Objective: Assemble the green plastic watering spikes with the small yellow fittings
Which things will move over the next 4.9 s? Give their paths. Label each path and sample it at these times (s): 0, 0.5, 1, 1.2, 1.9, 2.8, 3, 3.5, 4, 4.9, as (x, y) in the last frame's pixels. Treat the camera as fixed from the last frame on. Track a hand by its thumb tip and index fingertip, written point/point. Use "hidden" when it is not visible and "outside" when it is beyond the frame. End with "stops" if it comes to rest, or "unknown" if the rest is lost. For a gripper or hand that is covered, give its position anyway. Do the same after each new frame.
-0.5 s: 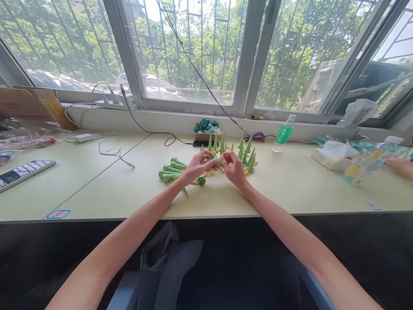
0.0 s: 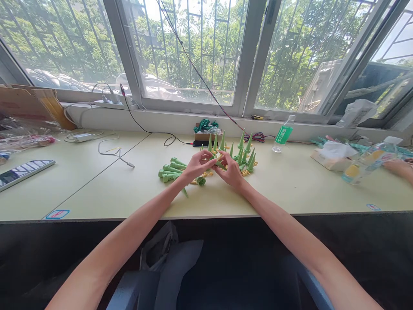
left hand: (217, 161)/(213, 158) (220, 164)/(216, 161) (219, 160)/(218, 161) (220, 162)/(218, 162) (217, 163)/(214, 166) (216, 165)/(212, 170) (215, 166)/(213, 170) (215, 165)/(214, 169) (217, 164)/(217, 168) (215, 158)/(215, 164)
right hand: (213, 166)/(217, 152) (215, 166)/(216, 155) (215, 166)/(214, 156) (215, 168)/(212, 157) (214, 171)/(210, 160) (213, 172)/(209, 162) (212, 172)/(209, 163) (213, 172)/(210, 160) (212, 172)/(209, 160) (211, 168)/(212, 154)

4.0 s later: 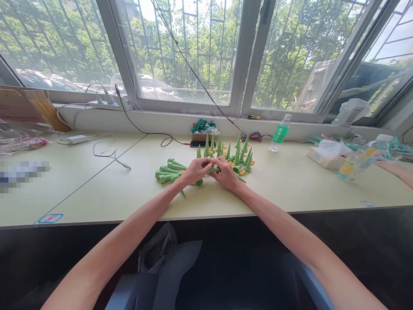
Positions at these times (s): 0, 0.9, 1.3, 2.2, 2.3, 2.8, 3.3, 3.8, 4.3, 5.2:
green plastic watering spike: (215, 170) (210, 167) (211, 163) (211, 164) (211, 164) (211, 165) (212, 165) (214, 166) (214, 163) (215, 156)
left hand: (214, 164)/(215, 168) (213, 159)/(212, 164) (212, 157)/(212, 161) (211, 156)/(212, 159) (211, 156)/(212, 159) (210, 155)/(212, 159) (211, 156)/(210, 161) (212, 158)/(210, 162) (214, 156)/(212, 163) (215, 156)/(213, 168)
right hand: (209, 172)/(207, 161) (208, 169)/(209, 155) (215, 163)/(213, 161) (218, 162)/(212, 163) (218, 162)/(212, 163) (218, 163)/(211, 162) (219, 163)/(211, 162) (220, 162)/(212, 160) (220, 162)/(213, 159) (215, 162)/(215, 156)

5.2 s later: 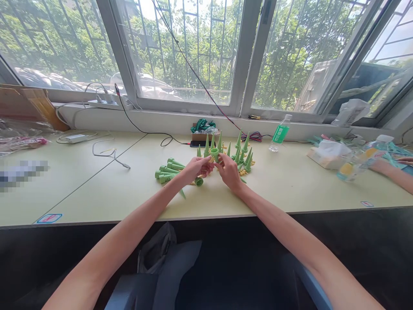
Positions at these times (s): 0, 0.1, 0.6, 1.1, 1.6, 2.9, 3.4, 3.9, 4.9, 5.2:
green plastic watering spike: (215, 156) (215, 156) (216, 156) (214, 155) (217, 162) (218, 164) (217, 160) (218, 163) (215, 157) (216, 156)
left hand: (215, 156)/(213, 168) (215, 157)/(212, 167) (216, 159)/(210, 165) (213, 156)/(210, 158) (216, 160)/(211, 167) (215, 165)/(215, 166) (216, 161)/(213, 166) (215, 165)/(214, 166) (214, 158)/(212, 164) (214, 158)/(211, 165)
right hand: (215, 162)/(215, 156) (215, 162)/(215, 157) (213, 162)/(216, 153) (210, 163)/(216, 151) (221, 156)/(219, 152) (221, 156)/(223, 174) (219, 157)/(218, 167) (218, 158)/(228, 171) (216, 160)/(214, 156) (217, 160)/(215, 159)

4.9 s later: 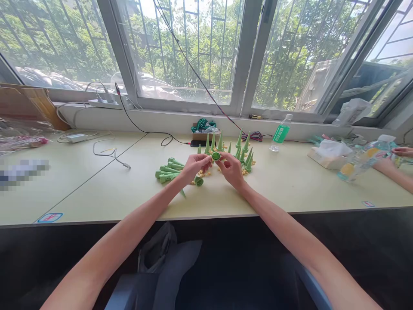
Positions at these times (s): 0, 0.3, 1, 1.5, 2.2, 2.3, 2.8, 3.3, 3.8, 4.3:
green plastic watering spike: (216, 157) (216, 156) (217, 159) (216, 162) (218, 168) (219, 169) (219, 169) (219, 167) stops
left hand: (214, 157)/(213, 164) (214, 158)/(212, 165) (216, 161)/(212, 167) (215, 159)/(211, 167) (217, 164)/(211, 171) (217, 165)/(212, 172) (215, 166)/(212, 170) (215, 166)/(213, 169) (216, 164)/(215, 166) (214, 154)/(211, 169)
right hand: (216, 160)/(215, 156) (217, 160)/(215, 159) (217, 160)/(219, 165) (216, 161)/(219, 168) (219, 159)/(219, 172) (218, 159)/(218, 172) (218, 158)/(218, 173) (218, 158)/(217, 158) (218, 157)/(218, 159) (221, 156)/(221, 153)

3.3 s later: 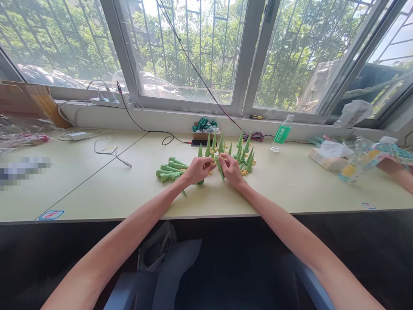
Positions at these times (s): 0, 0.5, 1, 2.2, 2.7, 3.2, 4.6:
left hand: (216, 165)/(213, 169) (217, 164)/(215, 165) (215, 154)/(212, 168) (215, 158)/(212, 168) (214, 163)/(211, 169) (214, 163)/(212, 168) (218, 161)/(213, 170)

